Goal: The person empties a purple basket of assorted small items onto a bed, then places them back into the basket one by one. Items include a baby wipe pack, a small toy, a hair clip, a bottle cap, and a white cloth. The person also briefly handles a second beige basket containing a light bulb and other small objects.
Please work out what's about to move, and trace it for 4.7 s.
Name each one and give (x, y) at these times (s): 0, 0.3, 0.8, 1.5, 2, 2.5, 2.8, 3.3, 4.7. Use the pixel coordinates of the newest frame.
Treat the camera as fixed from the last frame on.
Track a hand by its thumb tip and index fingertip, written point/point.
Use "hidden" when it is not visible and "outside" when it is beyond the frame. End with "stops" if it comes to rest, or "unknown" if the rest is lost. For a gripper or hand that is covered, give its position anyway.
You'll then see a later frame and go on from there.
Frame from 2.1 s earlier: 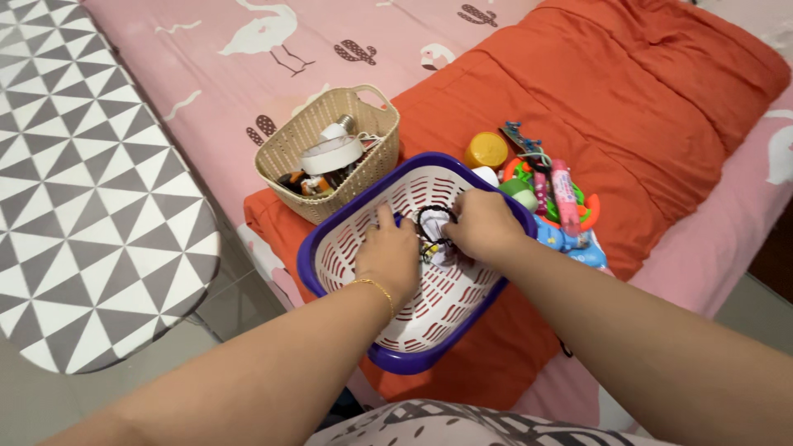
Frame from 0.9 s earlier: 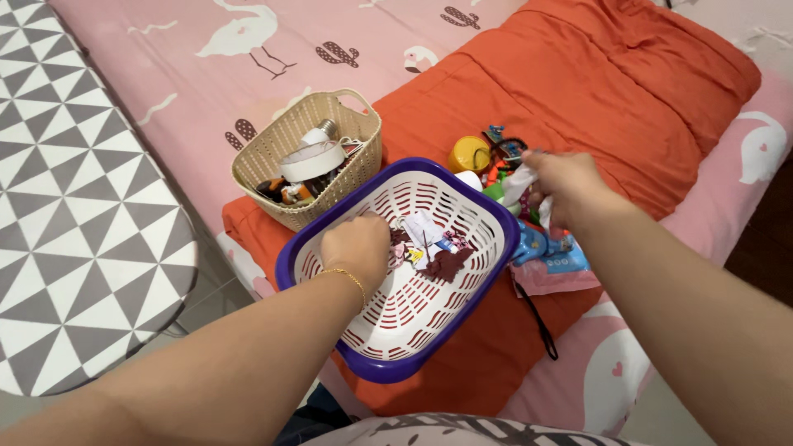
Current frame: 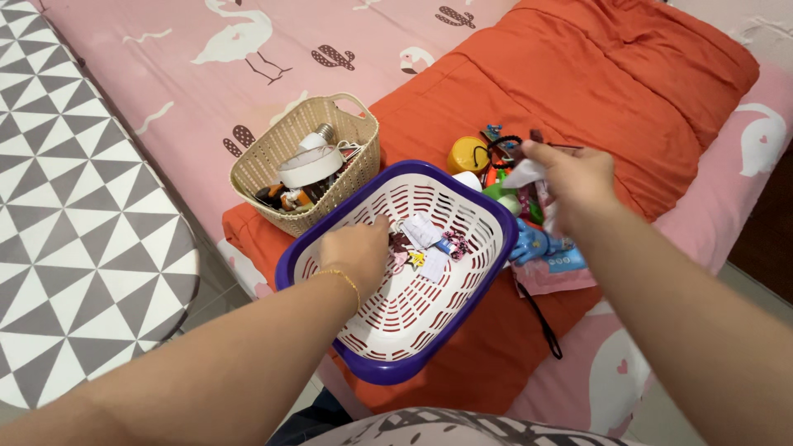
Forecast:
purple-rimmed white basket: (398, 270) (398, 270) (398, 270) (398, 270) (429, 293) (426, 285) (423, 269) (423, 278) (401, 300)
white wet wipe: (528, 181) hidden hidden hidden hidden hidden hidden hidden (415, 246)
maroon fabric hair bow: (528, 146) (495, 172) stops
small dark blue packet: hidden hidden hidden hidden (402, 247) (402, 247) (401, 242) (421, 218) (520, 184)
blue and white glue stick: (442, 245) (442, 245) (432, 243) (415, 240) (442, 293) (440, 304) stops
folded white paper slip: (420, 230) (420, 230) (420, 230) (405, 258) (416, 296) stops
left hand: (369, 248)/(376, 224) (367, 251)/(364, 236) (370, 251)/(365, 235) (371, 263)/(364, 243) (387, 261)/(379, 243) (389, 259)/(376, 267) (394, 250)/(383, 255) (398, 237)/(388, 217) (306, 305)/(317, 277)
right hand: (527, 142)/(533, 156) (538, 153)/(558, 146) (453, 256)/(445, 235) (429, 287)/(409, 258) (453, 302)/(452, 299) (440, 257)/(440, 249) (413, 252)/(408, 223) (442, 220)/(440, 216) (431, 246)/(429, 234)

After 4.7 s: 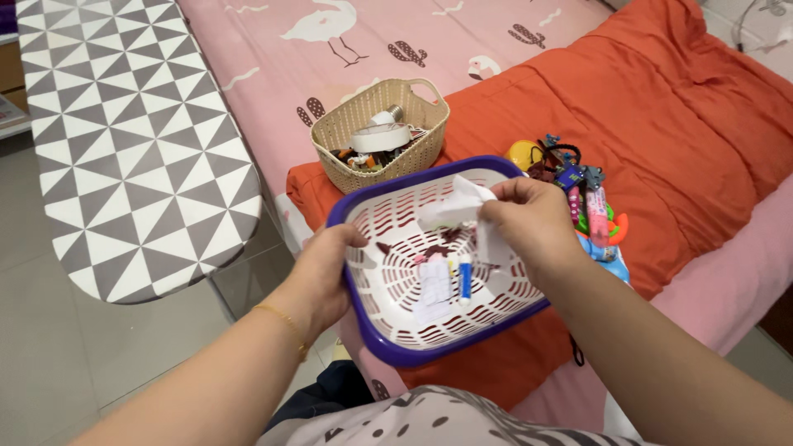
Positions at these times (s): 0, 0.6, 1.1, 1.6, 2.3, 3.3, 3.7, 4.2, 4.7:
purple-rimmed white basket: (444, 258) (431, 248) (449, 264) (463, 280) (476, 274) (450, 300) (450, 297) (455, 300) (460, 305)
white wet wipe: (467, 208) (343, 286) (346, 296) (353, 294) (375, 238) (399, 286) (469, 275) (519, 303) (512, 283)
left hand: (363, 240)/(374, 222) (314, 198)/(334, 187) (331, 203)/(344, 192) (339, 206)/(374, 206) (347, 185)/(382, 190) (358, 264)/(348, 224) (358, 254)/(356, 219) (374, 249)/(372, 219) (377, 257)/(378, 212)
right hand: (482, 210)/(482, 200) (373, 317)/(358, 313) (370, 323)/(356, 317) (378, 321)/(365, 320) (410, 261)/(396, 238) (373, 337)/(367, 285) (421, 309)/(440, 261) (534, 348)/(533, 306) (534, 316)/(494, 260)

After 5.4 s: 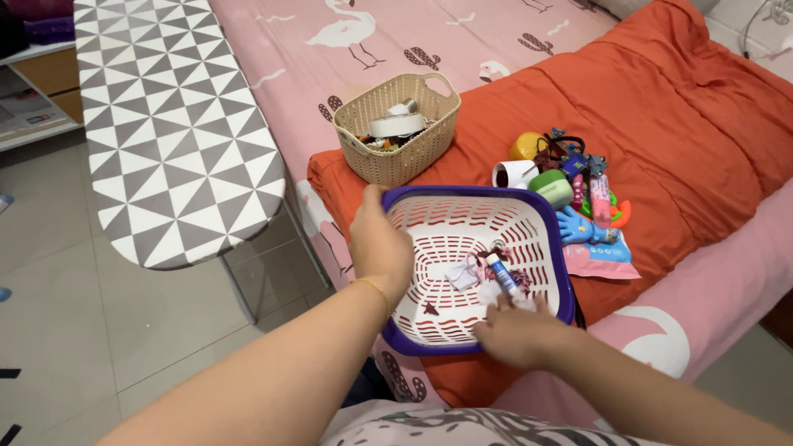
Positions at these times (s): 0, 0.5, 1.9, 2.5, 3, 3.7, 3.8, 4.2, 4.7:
purple-rimmed white basket: (473, 269) (473, 269) (485, 261) (501, 258) (495, 269) (495, 269) (495, 269) (487, 270) (500, 273)
white wet wipe: (506, 297) (504, 299) (449, 231) (466, 226) (485, 220) (491, 235) (501, 237) (533, 202) (443, 193)
left hand: (386, 228)/(386, 190) (385, 231)/(385, 198) (387, 224)/(372, 231) (389, 204)/(397, 217) (480, 196)/(460, 200) (462, 192)/(467, 209) (456, 190)/(456, 212) (398, 213)/(374, 197) (400, 238)/(394, 231)
right hand: (479, 321)/(495, 330) (477, 339)/(486, 330) (461, 228)/(461, 221) (406, 232)/(402, 224) (495, 197)/(478, 196) (515, 209)/(487, 207) (510, 214)/(486, 213) (542, 197)/(545, 180) (456, 219)/(433, 184)

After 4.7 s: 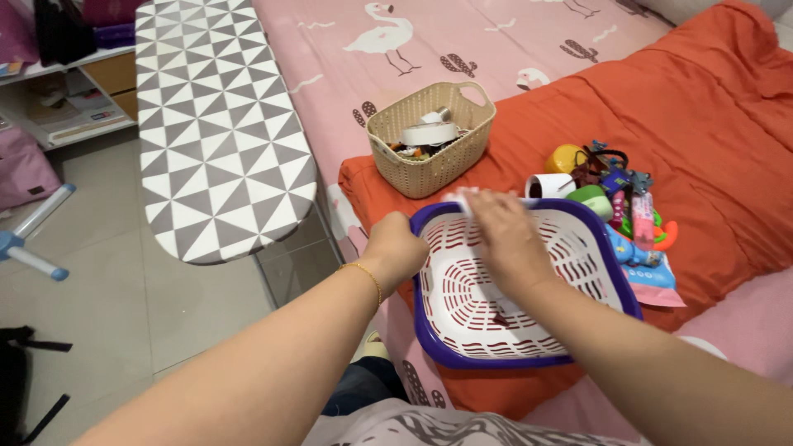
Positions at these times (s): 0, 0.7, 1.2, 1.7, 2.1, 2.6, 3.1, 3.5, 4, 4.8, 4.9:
purple-rimmed white basket: (520, 282) (496, 296) (491, 295) (491, 297) (491, 297) (496, 291) (497, 294) (504, 300) (508, 299) (516, 293) (514, 294)
white wet wipe: (463, 199) (488, 197) (483, 180) (567, 232) (482, 181) (593, 271) (565, 346) (587, 285) (513, 397) (477, 242) (474, 247)
left hand: (419, 244)/(414, 236) (444, 242)/(435, 219) (452, 228)/(443, 222) (450, 232)/(442, 221) (441, 235)/(432, 229) (443, 237)/(435, 234) (449, 233)/(439, 219) (448, 237)/(441, 221) (454, 234)/(442, 227) (463, 237)/(460, 237) (461, 236)/(461, 239)
right hand: (476, 226)/(452, 191) (509, 214)/(490, 189) (515, 204)/(493, 171) (574, 244)/(564, 228) (513, 202)/(495, 178) (577, 272)/(589, 279) (553, 349)/(568, 370) (575, 287)/(587, 309) (516, 394)/(525, 390) (491, 258)/(486, 245) (471, 270)/(469, 253)

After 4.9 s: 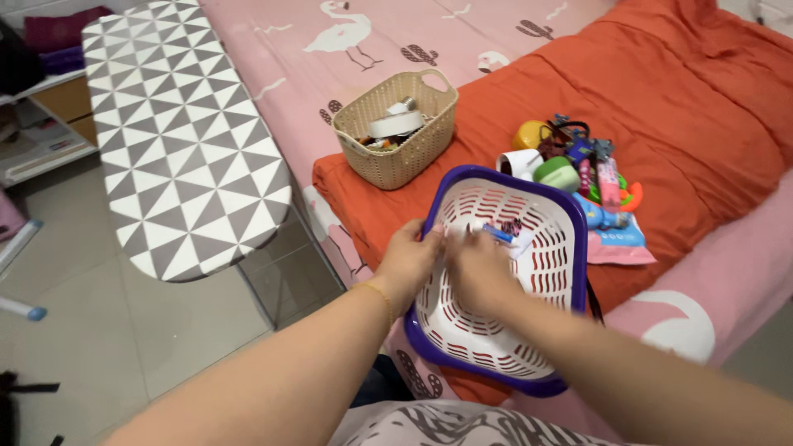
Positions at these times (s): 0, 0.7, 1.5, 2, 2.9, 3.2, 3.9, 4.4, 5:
purple-rimmed white basket: (498, 279) (497, 281) (507, 277) (508, 272) (518, 258) (507, 254) (502, 258) stops
white wet wipe: (456, 237) (431, 295) (449, 290) (459, 230) hidden hidden (451, 297) (463, 240) (490, 253)
left hand: (442, 227)/(443, 230) (443, 224)/(444, 227) (448, 219)/(444, 211) (453, 218)/(454, 208) (458, 214)/(457, 202) (447, 202)/(451, 198) (442, 233)/(443, 221) (431, 238)/(429, 215) (427, 232)/(429, 207)
right hand: (455, 259)/(452, 243) (447, 305)/(437, 250) (456, 256)/(454, 247) (459, 197)/(461, 190) (463, 200)/(461, 180) (445, 235)/(434, 207) (450, 308)/(435, 305) (442, 278)/(437, 239) (483, 237)/(478, 238)

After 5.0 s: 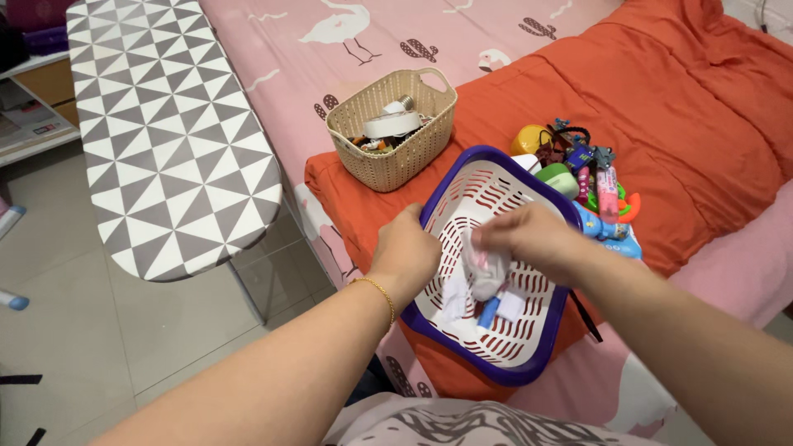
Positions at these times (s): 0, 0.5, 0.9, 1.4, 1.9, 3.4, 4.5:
purple-rimmed white basket: (492, 264) (488, 267) (489, 280) stops
white wet wipe: (484, 260) (489, 220) (506, 253) (513, 241) (495, 288) (491, 304) (477, 339)
left hand: (421, 238)/(423, 211) (420, 242)/(421, 212) (419, 244)/(421, 221) (413, 252)/(419, 230) (411, 252)/(417, 227) (414, 258)/(419, 234) (412, 260)/(418, 236)
right hand: (478, 243)/(473, 244) (499, 202)/(492, 188) (523, 278)/(514, 275) (539, 255)/(533, 251) (516, 309)/(509, 305) (485, 308)/(488, 310) (491, 345)/(487, 344)

